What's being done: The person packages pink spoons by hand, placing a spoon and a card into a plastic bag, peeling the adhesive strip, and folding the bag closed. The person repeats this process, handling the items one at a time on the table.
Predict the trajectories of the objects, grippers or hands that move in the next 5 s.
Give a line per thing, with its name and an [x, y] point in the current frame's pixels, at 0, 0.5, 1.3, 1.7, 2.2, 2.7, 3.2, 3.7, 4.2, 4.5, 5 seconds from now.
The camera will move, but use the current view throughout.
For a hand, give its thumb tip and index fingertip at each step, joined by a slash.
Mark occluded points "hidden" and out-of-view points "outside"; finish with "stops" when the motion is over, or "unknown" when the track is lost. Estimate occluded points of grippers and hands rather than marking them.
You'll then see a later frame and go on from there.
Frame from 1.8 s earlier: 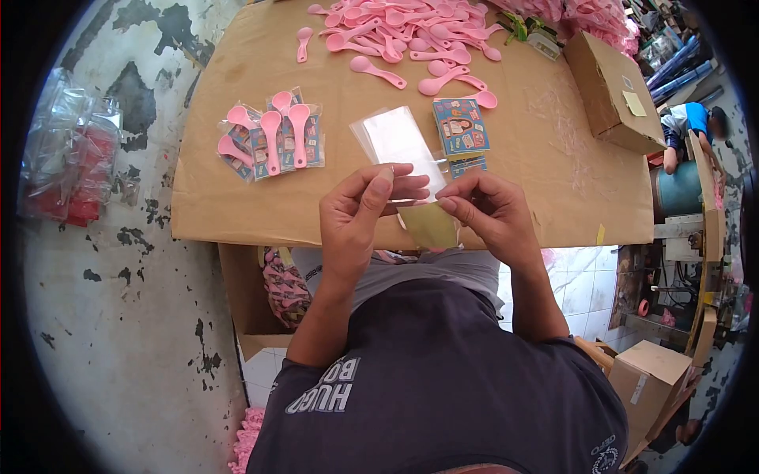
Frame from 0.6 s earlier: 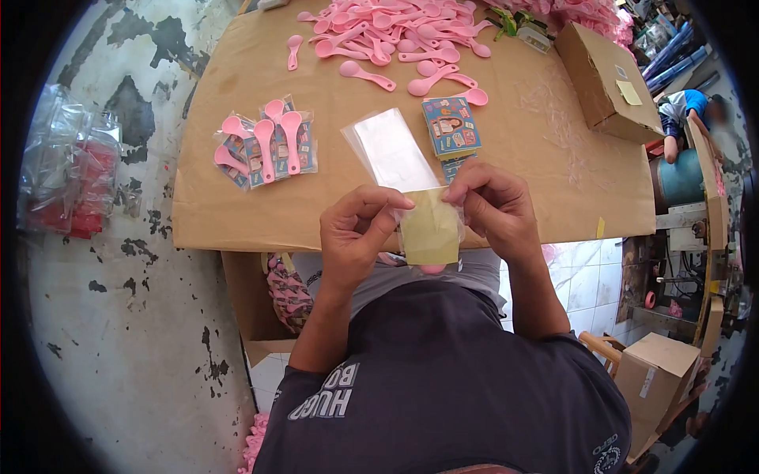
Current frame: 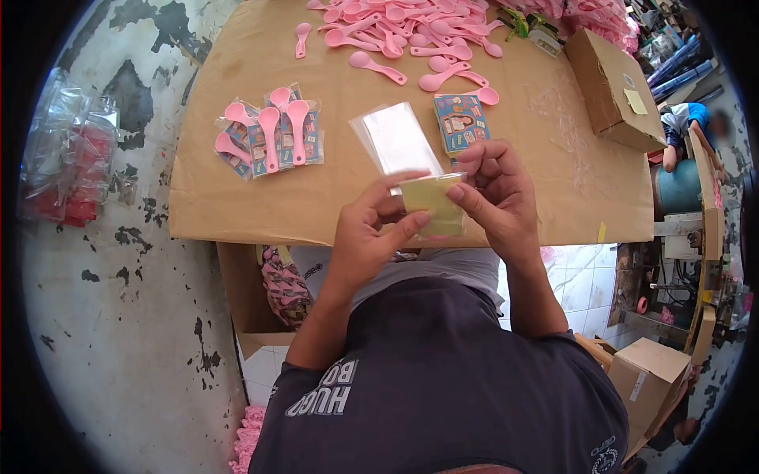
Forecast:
bagged pink spoon with card: [432, 206] [296, 135] [290, 125] stops
clear plastic bag: hidden [400, 162] [401, 161] [397, 160] [379, 155] [373, 144] [363, 151] [347, 157] [360, 155] [371, 166] [389, 183]
blue illustrated card: [461, 122] [461, 122] [461, 122] [461, 122] [464, 118] [463, 126] [429, 148] [423, 188] [436, 184] [420, 198] [400, 183]
left hand: [426, 208]/[428, 181] [290, 153]/[293, 121] [363, 170]/[364, 162] [386, 170]/[394, 165] [385, 175]/[384, 168] [398, 174]/[394, 167] [380, 165]/[379, 157] [358, 161]/[362, 146] [382, 161]/[385, 141] [393, 169]/[399, 149] [403, 178]/[406, 159]
right hand: [449, 187]/[459, 153] [437, 191]/[442, 171] [441, 170]/[444, 163] [443, 187]/[452, 173] [473, 125]/[486, 132] [478, 137]/[467, 133] [447, 159]/[449, 159] [441, 197]/[438, 194] [456, 194]/[451, 193] [437, 204]/[431, 201] [435, 189]/[439, 184]

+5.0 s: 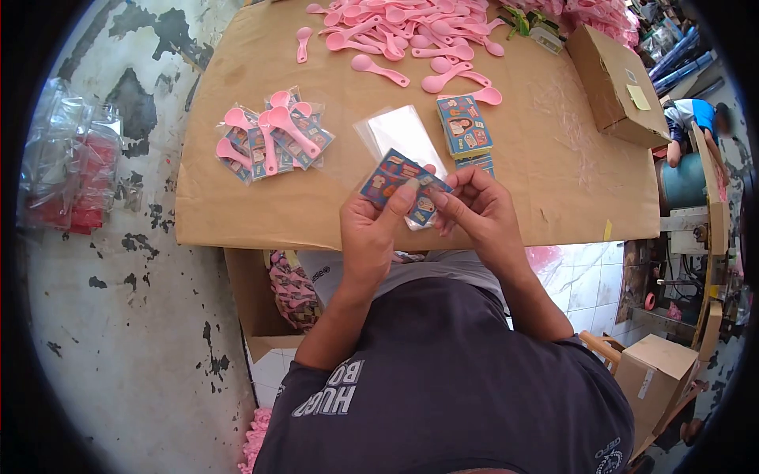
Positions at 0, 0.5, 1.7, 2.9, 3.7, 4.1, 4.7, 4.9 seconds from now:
clear plastic bag: [394, 187] [415, 193] [354, 198] [349, 204] [330, 175] [383, 200] [385, 195] [397, 200]
blue illustrated card: [404, 187] [420, 193] [346, 189] [338, 195] [321, 172] [373, 192] [374, 184] [388, 188]
pink plastic spoon: [480, 95] [480, 95] [480, 95] [536, 110] [412, 195] [372, 190] [363, 173] [376, 177]
left hand: [407, 182]/[410, 162] [418, 186]/[396, 139] [334, 166]/[353, 141] [327, 181]/[344, 154] [291, 175]/[312, 124] [345, 173]/[379, 140] [355, 153]/[393, 134] [374, 156]/[418, 140]
right hand: [440, 192]/[444, 187] [442, 192]/[437, 189] [429, 236]/[427, 228] [552, 103]/[550, 91] [459, 199]/[460, 190] [427, 217]/[439, 195] [570, 198]/[558, 161] [575, 139]/[578, 115]

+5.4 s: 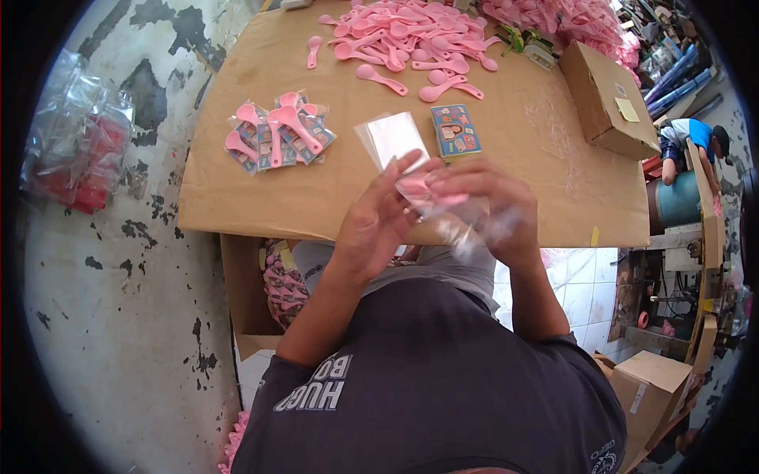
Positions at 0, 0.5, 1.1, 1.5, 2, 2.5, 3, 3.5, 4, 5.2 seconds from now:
clear plastic bag: [445, 211] [422, 195] [429, 204] [431, 216] [431, 208] [425, 211] [439, 219] [422, 193] [341, 143] [341, 143]
blue illustrated card: [441, 204] [423, 201] [426, 212] [431, 222] [431, 208] [425, 212] [439, 218] [422, 190] [342, 147] [342, 147]
pink plastic spoon: [429, 193] hidden hidden hidden hidden hidden [437, 250] [382, 188] [338, 140] [338, 140]
clear plastic bag: hidden hidden hidden hidden hidden hidden hidden [396, 146] [404, 165] [392, 150]
left hand: [393, 162]/[428, 153] [433, 173]/[429, 149] [438, 195]/[432, 147] [436, 202]/[435, 170] [432, 178]/[434, 169] [413, 185]/[418, 171] [399, 186]/[407, 188] [410, 198]/[414, 170] [306, 171]/[324, 136] [409, 174]/[418, 171]
right hand: [449, 207]/[440, 188] [451, 178]/[468, 137] [455, 157]/[454, 141] [544, 122]/[544, 116] [470, 185]/[463, 176] [455, 180]/[447, 173] [472, 188]/[465, 188] [438, 200]/[444, 160] [426, 201]/[430, 185] [428, 199]/[430, 187]

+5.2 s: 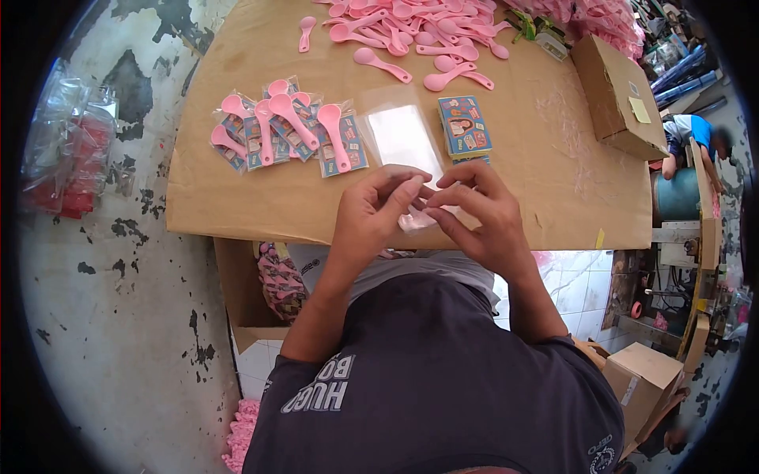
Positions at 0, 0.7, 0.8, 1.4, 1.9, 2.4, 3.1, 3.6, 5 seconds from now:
clear plastic bag: [397, 152] [382, 174] [377, 168] [355, 168] [387, 173] [412, 185] [420, 211] [388, 207] [298, 203]
blue illustrated card: [465, 124] [498, 116] [504, 117] [435, 203] [439, 204] [421, 186] [422, 211] [374, 199] [279, 206]
pink plastic spoon: [448, 77] [448, 77] [448, 77] [448, 77] [448, 77] [448, 77] [448, 77] [448, 77] [481, 151]
left hand: [417, 180]/[425, 173] [400, 177]/[400, 170] [394, 175]/[393, 170] [380, 167]/[380, 155] [410, 176]/[414, 156] [423, 189]/[423, 168] [389, 173]/[367, 120] [376, 175]/[387, 139] [239, 203]/[257, 167]
right hand: [436, 207]/[440, 195] [496, 126]/[500, 129] [507, 126]/[510, 123] [448, 207]/[443, 207] [450, 208]/[445, 203] [454, 191]/[453, 185] [440, 206]/[451, 207] [418, 206]/[443, 185] [508, 180]/[505, 166]

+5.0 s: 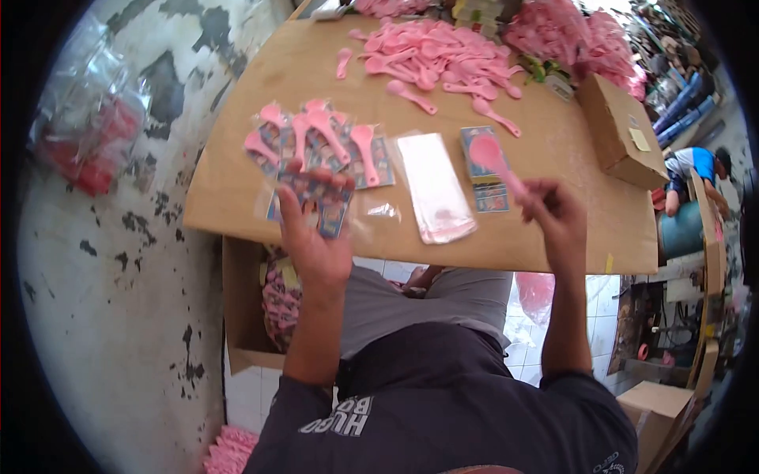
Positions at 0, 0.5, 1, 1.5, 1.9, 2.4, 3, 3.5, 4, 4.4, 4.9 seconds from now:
clear plastic bag: [328, 205] [392, 203] [423, 224] [430, 239] [446, 230] [441, 238] [453, 257] [456, 254] [439, 245] [448, 247] [463, 253]
blue illustrated card: [312, 203] [377, 193] [410, 215] [423, 226] [446, 242] [438, 255] [450, 275] [453, 269] [438, 257] [447, 250] [463, 259]
pink plastic spoon: [500, 168] [420, 216] [416, 208] [430, 221] [459, 203] hidden hidden [467, 242] [467, 238] [466, 234] [466, 230]
left hand: [276, 188]/[297, 161] [358, 172]/[391, 145] [408, 181]/[429, 171] [428, 186]/[458, 175] [448, 216]/[451, 184] [454, 227]/[445, 177] [467, 246]/[455, 196] [476, 240]/[461, 188] [453, 221]/[446, 195] [455, 220]/[453, 208] [449, 230]/[454, 215]
right hand: [525, 193]/[522, 183] [468, 241]/[464, 224] [465, 249]/[482, 224] [460, 237]/[446, 224] [458, 227]/[475, 176] [468, 195]/[471, 176] [539, 169]/[548, 159] [486, 197]/[491, 181] [581, 171]/[584, 170] [490, 222]/[484, 209] [497, 226]/[488, 219]

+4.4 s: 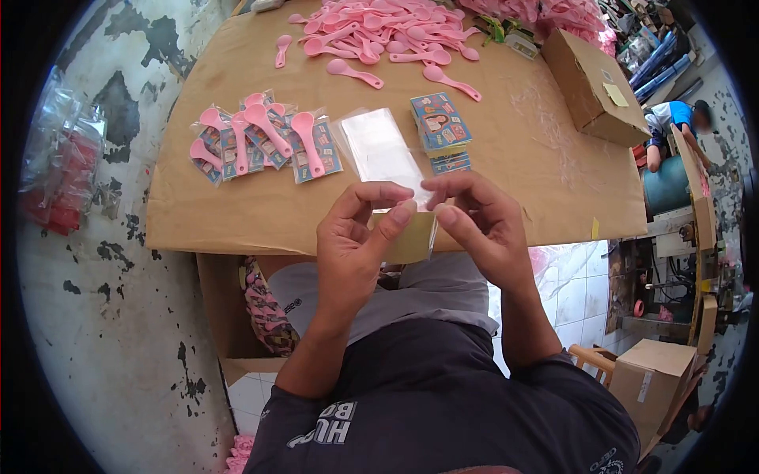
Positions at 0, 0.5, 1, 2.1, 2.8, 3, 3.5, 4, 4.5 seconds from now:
clear plastic bag: [406, 233] [424, 239] [430, 248] [298, 121] stops
blue illustrated card: [406, 237] [424, 246] [431, 253] [298, 126] stops
pink plastic spoon: [423, 218] [422, 213] [423, 216] [297, 119] stops
clear plastic bag: hidden hidden [384, 161] [380, 163] [347, 158] [332, 166] [339, 159] [309, 173] [302, 170]
blue illustrated card: [440, 121] [440, 121] [440, 121] [440, 121] [440, 121] [437, 119] [442, 118] [421, 165] [412, 178]
left hand: [402, 206]/[400, 192] [395, 219]/[401, 201] [398, 232]/[395, 224] [339, 195]/[346, 175] [336, 148]/[348, 133] [329, 150]/[330, 133] [361, 161]/[367, 154] [346, 161]/[339, 148] [336, 151]/[331, 143]
right hand: [446, 203]/[438, 188] [454, 206]/[443, 200] [451, 219]/[453, 217] [410, 180]/[415, 173] [456, 114]/[476, 110] [444, 119]/[460, 123] [459, 120]/[452, 130] [437, 167]/[437, 168] [424, 177]/[423, 178]

